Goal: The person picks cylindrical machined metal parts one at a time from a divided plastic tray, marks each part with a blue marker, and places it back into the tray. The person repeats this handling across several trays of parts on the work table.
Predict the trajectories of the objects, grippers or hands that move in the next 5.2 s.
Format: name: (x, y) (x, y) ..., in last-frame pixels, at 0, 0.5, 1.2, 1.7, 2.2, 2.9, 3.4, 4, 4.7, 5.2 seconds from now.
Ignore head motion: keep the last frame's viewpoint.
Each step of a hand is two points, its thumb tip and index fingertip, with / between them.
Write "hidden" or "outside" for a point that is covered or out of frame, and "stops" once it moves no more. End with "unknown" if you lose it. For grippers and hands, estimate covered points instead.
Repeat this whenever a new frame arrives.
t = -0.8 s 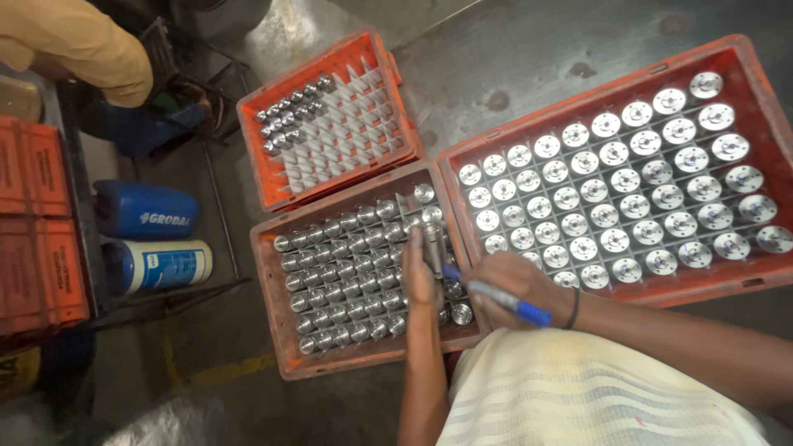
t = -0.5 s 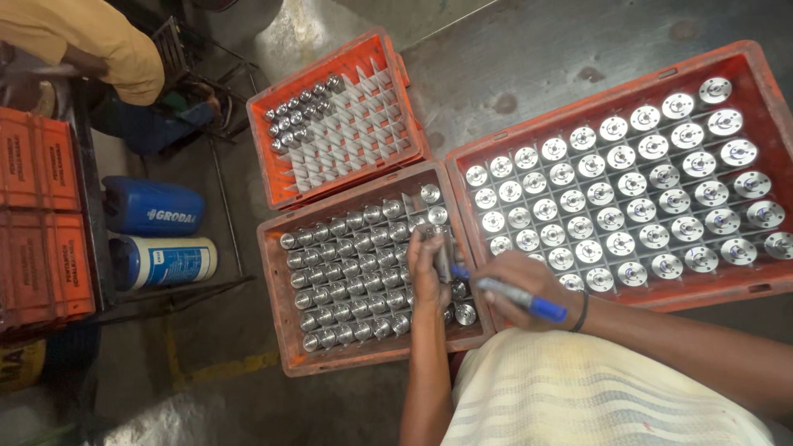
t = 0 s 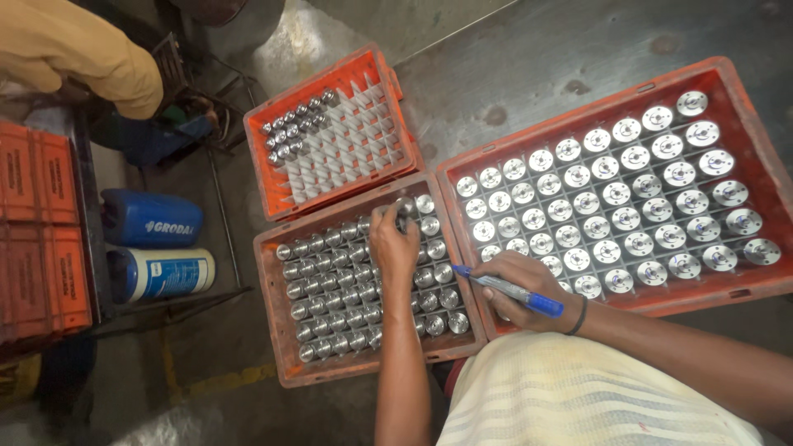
blue marker: (508, 289) (510, 289) (503, 310) (531, 329) (534, 317) (502, 341) (520, 328) (523, 327) (510, 338) (519, 334)
cylindrical metal part: (425, 204) (394, 216) (438, 270) (427, 207) stops
left hand: (414, 220)/(402, 199) (389, 215)/(383, 200) (433, 253)/(439, 237) (421, 229)/(422, 215) (445, 313)/(422, 298) (425, 281)/(432, 275) (447, 319)/(430, 296) (467, 308)/(443, 287) (417, 279)/(437, 266) (445, 291)/(438, 279)
right hand: (486, 290)/(476, 275) (489, 292)/(478, 274) (480, 314)/(471, 300) (509, 320)/(505, 301) (511, 312)/(502, 298) (480, 343)/(469, 327) (496, 325)/(487, 307) (500, 323)/(491, 306) (485, 343)/(474, 327) (494, 332)/(486, 317)

